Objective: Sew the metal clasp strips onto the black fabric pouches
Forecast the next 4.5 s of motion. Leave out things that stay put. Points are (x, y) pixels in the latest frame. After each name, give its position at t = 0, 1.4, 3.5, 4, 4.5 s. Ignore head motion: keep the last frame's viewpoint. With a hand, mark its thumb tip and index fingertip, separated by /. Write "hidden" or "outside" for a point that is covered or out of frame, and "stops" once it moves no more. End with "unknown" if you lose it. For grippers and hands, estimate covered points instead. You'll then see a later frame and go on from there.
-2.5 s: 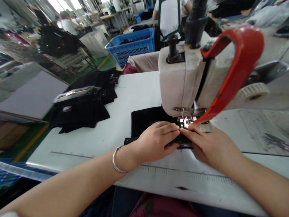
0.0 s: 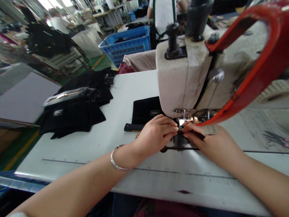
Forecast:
left hand: (178, 131)/(180, 132) (178, 125)/(178, 127) unknown
right hand: (187, 133)/(184, 131) (187, 130)/(182, 127) (178, 170)/(167, 173) unknown

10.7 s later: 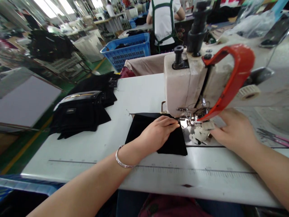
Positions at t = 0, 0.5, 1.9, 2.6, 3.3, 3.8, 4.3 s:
black fabric pouch with clasp strip: (156, 134) (156, 135) (154, 132) (154, 119) (155, 120) (155, 119) (154, 109)
left hand: (172, 130)/(181, 126) (172, 131)/(181, 127) (182, 147)/(185, 140) (179, 132)/(182, 129) (180, 140)/(183, 140) (178, 140)/(183, 141) (175, 125)/(179, 127)

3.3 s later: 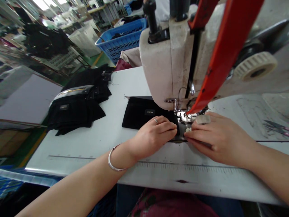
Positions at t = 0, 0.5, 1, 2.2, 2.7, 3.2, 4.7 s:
black fabric pouch with clasp strip: (149, 114) (149, 113) (147, 103) (155, 156) (158, 149) (157, 152) (162, 149)
left hand: (175, 135)/(179, 135) (173, 135)/(179, 135) (170, 119)/(175, 121) (170, 128)/(177, 122) (152, 132)/(145, 113) (142, 145)/(140, 122) (174, 197)/(185, 192)
right hand: (189, 139)/(185, 138) (187, 139)/(178, 134) (184, 130)/(179, 125) (188, 136)/(177, 132) (187, 140)/(179, 132) (169, 165)/(178, 173) (193, 201)/(190, 202)

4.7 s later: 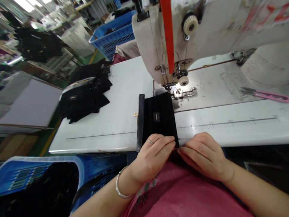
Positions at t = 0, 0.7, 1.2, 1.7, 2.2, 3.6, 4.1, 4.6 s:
black fabric pouch with clasp strip: (158, 119) (158, 118) (156, 108) (154, 96) (151, 85) (154, 117) (153, 112) (148, 108)
left hand: (170, 151)/(178, 146) (173, 128)/(176, 113) (171, 135)/(175, 133) (166, 117)/(172, 118) (164, 101)/(169, 104) (166, 103)/(170, 100) (167, 101)/(170, 97) (168, 115)/(167, 108)
right hand: (184, 152)/(181, 151) (185, 149)/(176, 149) (180, 135)/(173, 137) (178, 123)/(172, 122) (173, 107)/(169, 106) (181, 107)/(170, 105) (183, 106)/(169, 102) (180, 112)/(175, 112)

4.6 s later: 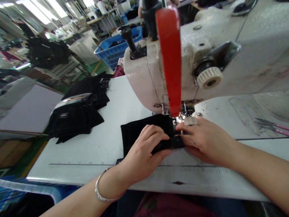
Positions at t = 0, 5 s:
black fabric pouch with clasp strip: (147, 136) (136, 143)

